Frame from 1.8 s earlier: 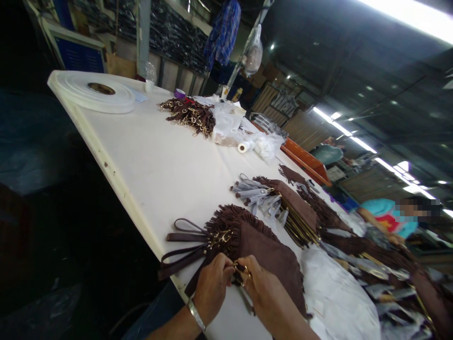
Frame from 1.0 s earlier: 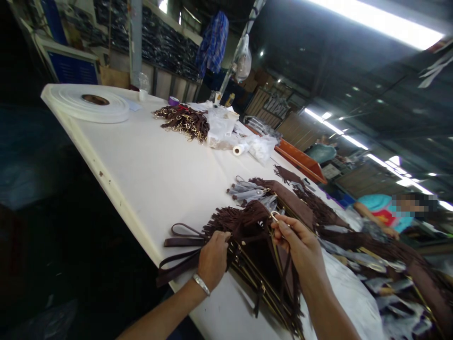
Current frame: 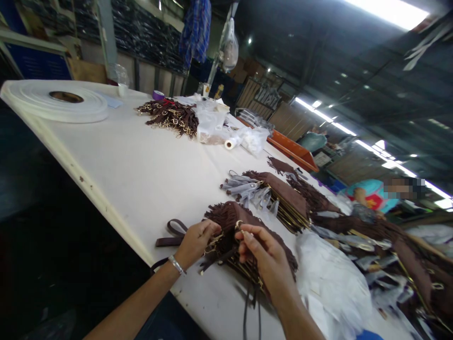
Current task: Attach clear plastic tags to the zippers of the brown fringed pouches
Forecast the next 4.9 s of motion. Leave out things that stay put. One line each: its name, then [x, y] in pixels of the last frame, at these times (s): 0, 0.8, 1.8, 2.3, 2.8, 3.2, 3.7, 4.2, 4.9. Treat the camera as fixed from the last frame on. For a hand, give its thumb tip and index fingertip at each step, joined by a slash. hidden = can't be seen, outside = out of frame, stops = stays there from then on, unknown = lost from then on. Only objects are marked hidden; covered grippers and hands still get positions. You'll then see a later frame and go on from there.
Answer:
brown wrist strap with gold clasp: [249, 274] [199, 286] [218, 264] hidden hidden hidden hidden hidden hidden
brown fringed pouch: [253, 231] [247, 242] stops
left hand: [218, 226]/[222, 234] [228, 252]/[224, 259] [232, 261]/[223, 256] unknown
right hand: [249, 233]/[243, 229] [287, 306]/[281, 283] [292, 300]/[287, 297] [296, 309]/[291, 304] outside outside outside outside outside

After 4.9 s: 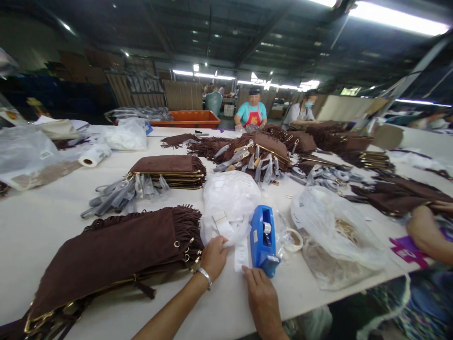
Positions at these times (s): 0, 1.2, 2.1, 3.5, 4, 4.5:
clear plastic sleeve: [241, 256] [243, 266] [238, 270] [228, 269] [237, 274] [249, 280]
left hand: [226, 248]/[228, 244] [231, 279]/[238, 268] [230, 282]/[236, 270] [225, 281]/[234, 268] unknown

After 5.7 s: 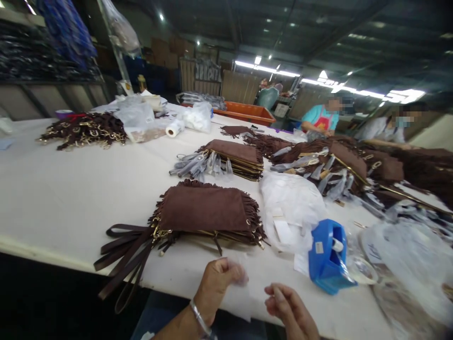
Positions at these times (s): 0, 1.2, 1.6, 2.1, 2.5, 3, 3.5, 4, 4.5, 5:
clear plastic sleeve: [239, 291] [164, 273] [138, 285] [136, 294] [136, 292] [142, 280] [156, 259] [162, 249] [160, 247] [159, 245]
left hand: [246, 268]/[245, 276] [161, 271]/[155, 282] [144, 278]/[140, 286] [143, 285]/[134, 297] [144, 282]/[136, 294] [147, 268]/[146, 282] unknown

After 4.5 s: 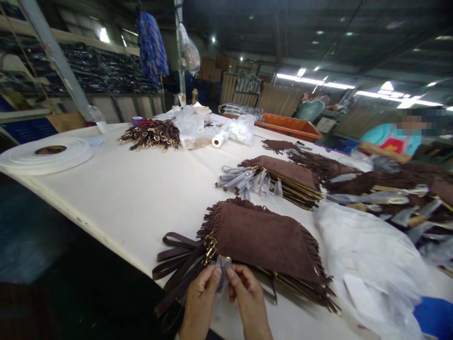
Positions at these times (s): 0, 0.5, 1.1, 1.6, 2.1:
clear plastic sleeve: [222, 281] [223, 280] [224, 294] [226, 285] [228, 290]
left hand: [223, 272]/[226, 269] [224, 261]/[230, 264] [229, 271]/[229, 278] [228, 267]/[228, 268] [230, 270]/[229, 278]
right hand: [232, 271]/[228, 274] [235, 266]/[230, 269] [236, 276]/[232, 282] unknown

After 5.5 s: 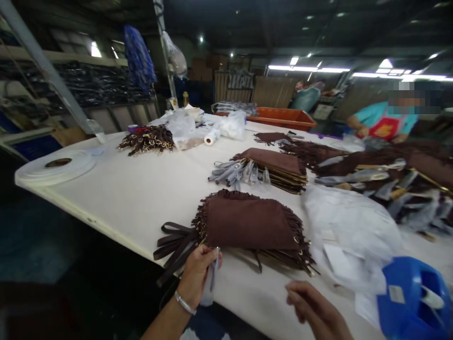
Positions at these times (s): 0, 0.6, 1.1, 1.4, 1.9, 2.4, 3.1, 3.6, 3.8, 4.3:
clear plastic sleeve: [210, 280] [207, 271] [210, 265] [210, 268] [210, 265] [211, 267] [215, 269] [218, 278] stops

